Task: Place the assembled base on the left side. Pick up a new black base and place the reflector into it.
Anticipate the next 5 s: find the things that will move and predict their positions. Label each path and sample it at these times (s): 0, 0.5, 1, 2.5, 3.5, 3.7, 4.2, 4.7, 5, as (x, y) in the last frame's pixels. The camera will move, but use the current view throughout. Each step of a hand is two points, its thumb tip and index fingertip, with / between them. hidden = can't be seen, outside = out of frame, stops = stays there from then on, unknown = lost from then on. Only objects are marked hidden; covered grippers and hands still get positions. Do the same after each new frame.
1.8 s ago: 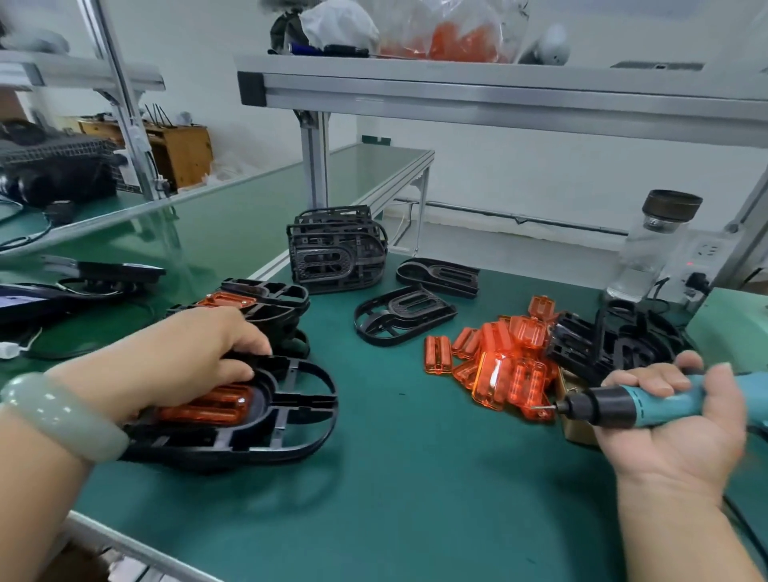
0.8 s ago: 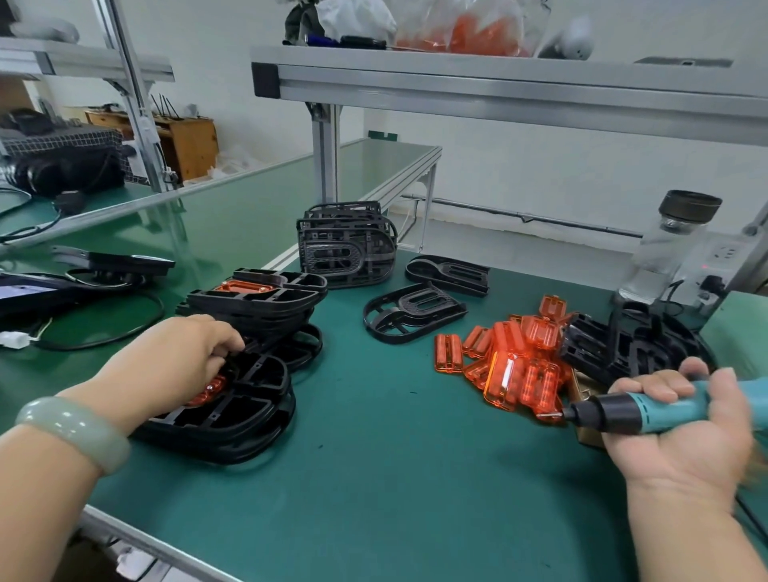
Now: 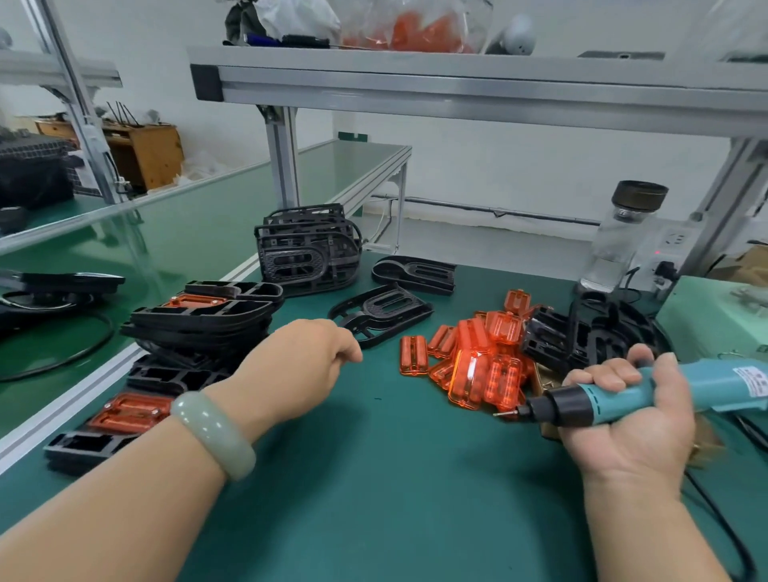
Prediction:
black plastic base frame: (382, 314) (382, 314) (382, 309) (441, 328) (462, 434) (454, 441) (450, 455) (462, 461) (462, 461)
teal electric screwdriver: (654, 394) (655, 392) (653, 387) (602, 379) (674, 389) (667, 388) (666, 389) (660, 388) (651, 386)
left hand: (338, 349)/(363, 348) (395, 326)/(413, 327) (416, 321)/(382, 300) (368, 294)/(416, 290) (411, 394)/(415, 402) (408, 403)/(397, 378) (419, 417)/(387, 371) (428, 392)/(396, 350) (438, 386)/(429, 347)
right hand: (661, 351)/(643, 356) (661, 350)/(643, 352) (656, 347)/(639, 346) (603, 345)/(584, 339) (694, 345)/(669, 343) (684, 345)/(662, 343) (682, 345)/(660, 344) (675, 345)/(653, 343) (663, 344)/(641, 340)

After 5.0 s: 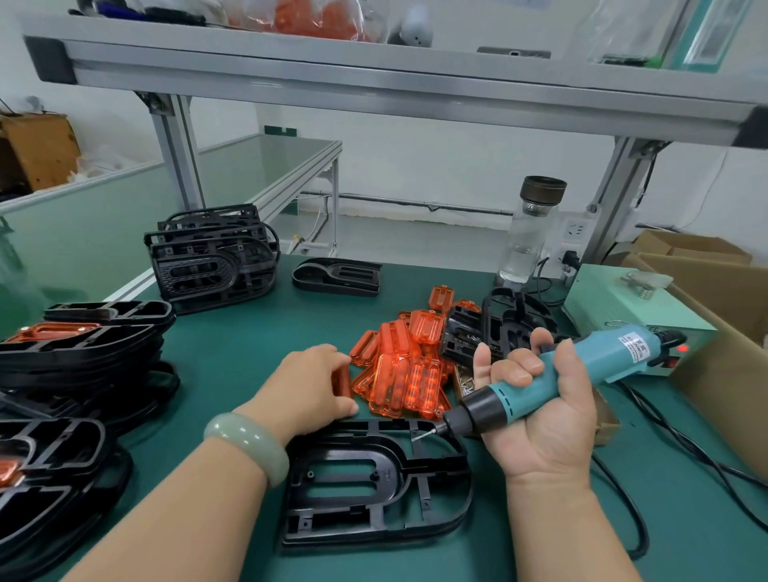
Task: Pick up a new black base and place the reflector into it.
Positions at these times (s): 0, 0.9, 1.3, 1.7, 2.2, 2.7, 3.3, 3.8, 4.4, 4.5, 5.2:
black plastic base frame: (376, 482) (376, 482) (376, 482) (376, 482) (376, 482) (376, 482) (376, 482) (376, 482) (392, 481) (407, 480) (409, 486)
orange reflector: (340, 382) (322, 362) (336, 369) (345, 377) (345, 383) (340, 402) (350, 472) (346, 475) (363, 472) (378, 471) (389, 474)
teal electric screwdriver: (553, 380) (550, 382) (547, 381) (547, 381) (545, 381) (544, 382) (546, 383) (545, 383) (551, 382) (553, 382) (608, 385)
left hand: (360, 397)/(351, 356) (288, 333)/(353, 343) (278, 321)/(369, 353) (343, 385)/(377, 373) (347, 387)/(370, 389) (333, 394)/(360, 358) (357, 445)/(366, 446) (361, 454)/(358, 442) (350, 456)/(356, 460) (362, 450)/(373, 450) (406, 409)/(411, 406)
right hand: (561, 338)/(542, 336) (560, 338)/(542, 338) (556, 337)/(539, 337) (557, 338)/(538, 336) (555, 338)/(537, 338) (554, 339)/(535, 339) (557, 340)/(538, 339) (555, 339)/(536, 339) (563, 337)/(541, 337) (564, 338)/(543, 336) (620, 342)/(603, 338)

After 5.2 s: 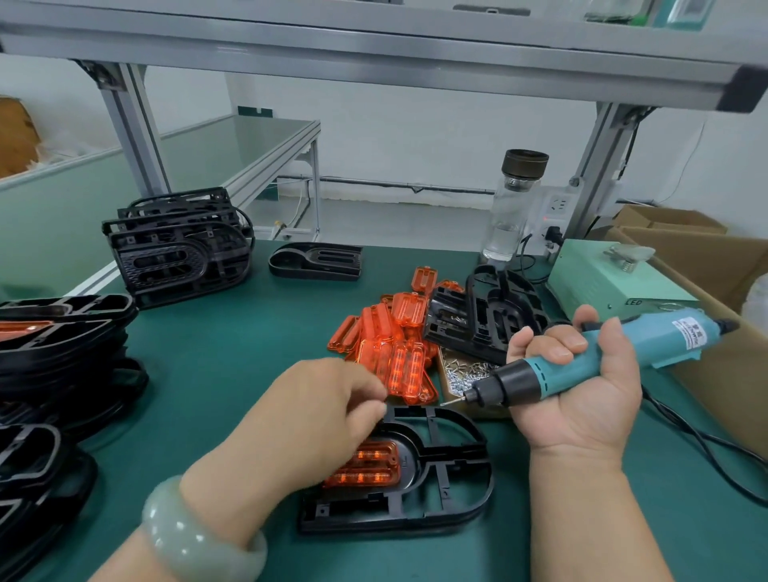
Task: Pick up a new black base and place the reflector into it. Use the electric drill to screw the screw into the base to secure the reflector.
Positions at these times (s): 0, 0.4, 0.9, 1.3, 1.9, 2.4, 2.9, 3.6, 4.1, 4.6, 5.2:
teal electric screwdriver: (593, 361) (578, 361) (577, 361) (581, 361) (582, 361) (558, 357) (543, 366) (533, 367) (539, 360) (534, 361) (552, 352)
small silver screw: hidden hidden hidden hidden hidden hidden (364, 378) (382, 389) (386, 396) (386, 400) (405, 423)
left hand: (387, 396)/(392, 392) (462, 360)/(482, 361) (457, 356)/(459, 370) (481, 357)/(487, 359) (466, 334)/(475, 323) (372, 345)/(380, 335) (359, 384)/(366, 379) (375, 393)/(389, 392) (371, 387)/(385, 410) (371, 390)/(380, 425) (379, 450)/(390, 438)
right hand: (605, 317)/(587, 314) (588, 316)/(571, 313) (599, 320)/(572, 311) (601, 320)/(578, 313) (601, 319)/(578, 311) (573, 311)/(554, 306) (574, 316)/(548, 310) (549, 321)/(537, 323) (543, 310)/(533, 306) (539, 315)/(531, 303) (530, 306)/(535, 304)

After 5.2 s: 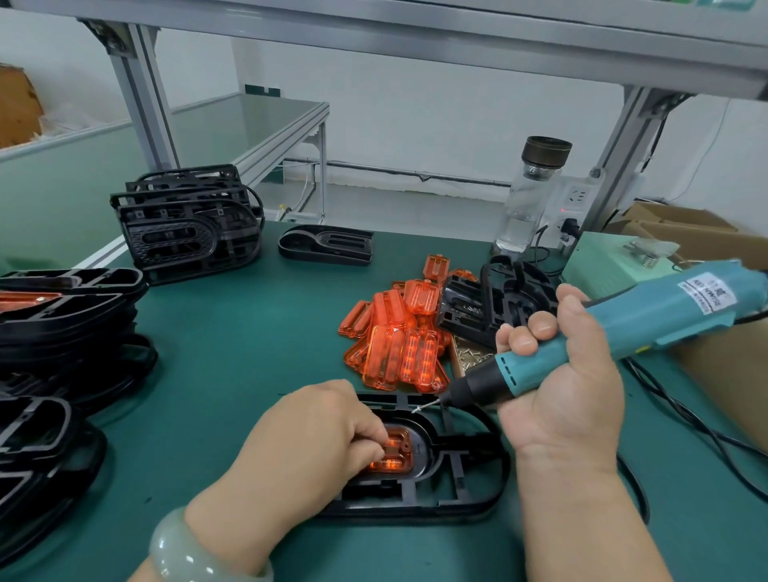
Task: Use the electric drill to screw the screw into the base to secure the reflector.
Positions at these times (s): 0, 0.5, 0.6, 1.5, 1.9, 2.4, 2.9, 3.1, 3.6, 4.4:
teal electric screwdriver: (578, 344) (557, 331) (551, 329) (490, 306) (496, 309) (507, 311) (532, 328) (533, 327) (581, 327) (624, 328)
small silver screw: (416, 410) (415, 439) (414, 441) (406, 449) hidden hidden hidden hidden (406, 449) (406, 449)
left hand: (392, 437)/(403, 425) (389, 434)/(399, 423) (389, 435)/(399, 424) (389, 435)/(399, 423) (389, 433)/(399, 419) (389, 432)/(396, 418) (391, 432)/(398, 418) (393, 435)/(400, 418) (391, 433)/(396, 435) (482, 354)/(487, 351)
right hand: (557, 296)/(563, 294) (505, 305)/(510, 295) (498, 305)/(502, 300) (418, 323)/(411, 291) (425, 330)/(429, 308) (424, 328)/(444, 313) (448, 338)/(452, 310) (458, 337)/(457, 310) (499, 321)/(506, 295) (560, 316)/(557, 291)

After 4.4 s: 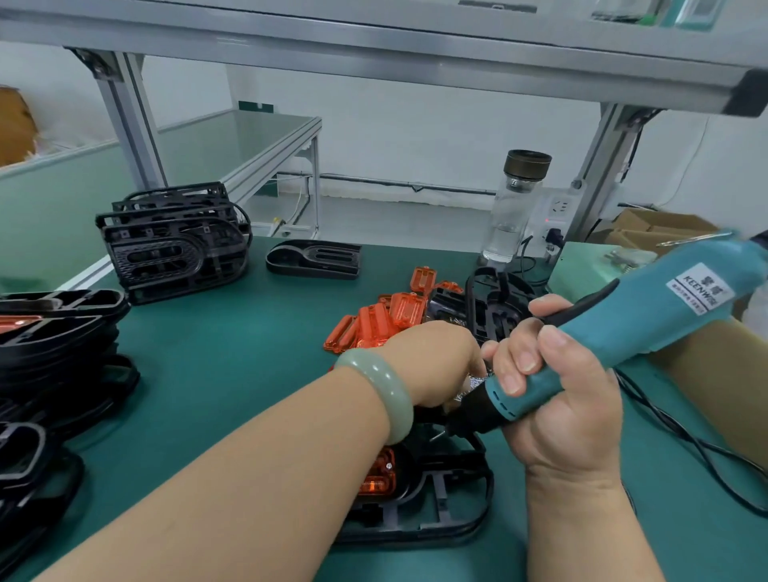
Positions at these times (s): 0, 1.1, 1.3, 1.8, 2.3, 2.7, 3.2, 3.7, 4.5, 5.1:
orange reflector: (370, 474) (370, 474) (370, 474) (370, 474) (370, 474) (370, 474) (370, 474) (370, 474) (370, 474) (353, 471)
teal electric screwdriver: (593, 342) (588, 342) (588, 346) (571, 351) (538, 373) (538, 375) (538, 375) (537, 372) (536, 369) (538, 362)
small silver screw: hidden hidden hidden hidden (348, 381) (366, 390) (382, 400) (380, 406) (379, 406) (376, 421)
left hand: (465, 367)/(470, 364) (464, 351)/(461, 361) (428, 342)/(422, 344) (353, 379)/(347, 366) (343, 391)/(347, 380) (354, 400)/(366, 395) (370, 411)/(383, 409) (363, 406)/(379, 411) (374, 406)/(375, 414) (320, 484)/(322, 445)
right hand: (533, 331)/(528, 306) (535, 326)/(533, 304) (543, 324)/(542, 305) (543, 322)/(543, 308) (532, 326)/(536, 324) (542, 331)/(544, 331) (539, 328)/(539, 329) (530, 323)/(533, 322) (530, 328)/(533, 318) (519, 324)/(527, 310)

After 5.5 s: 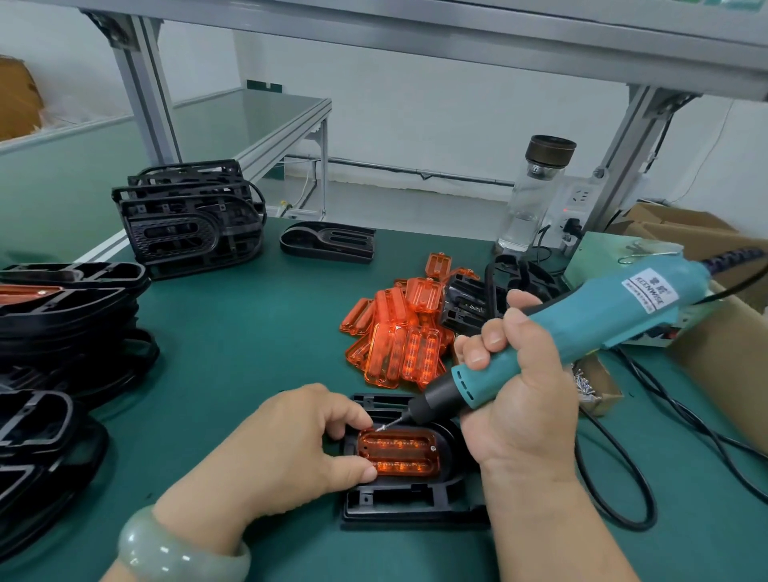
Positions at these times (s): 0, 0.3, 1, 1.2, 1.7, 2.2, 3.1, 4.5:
teal electric screwdriver: (545, 342) (525, 342) (512, 339) (504, 331) (413, 296) (457, 304) (492, 333) (567, 328)
small silver screw: (379, 428) (375, 438) (370, 446) (369, 446) (364, 446) (365, 447) (364, 450) hidden
left hand: (381, 471)/(378, 429) (382, 470)/(377, 425) (383, 469)/(376, 423) (383, 468)/(376, 424) (388, 467)/(396, 432) (387, 469)/(378, 450) (384, 468)/(382, 425) (385, 465)/(388, 434)
right hand: (501, 313)/(508, 297) (477, 319)/(483, 301) (450, 328)/(459, 305) (436, 325)/(444, 302) (342, 334)/(338, 288) (381, 325)/(382, 308) (404, 348)/(415, 315) (519, 302)/(530, 287)

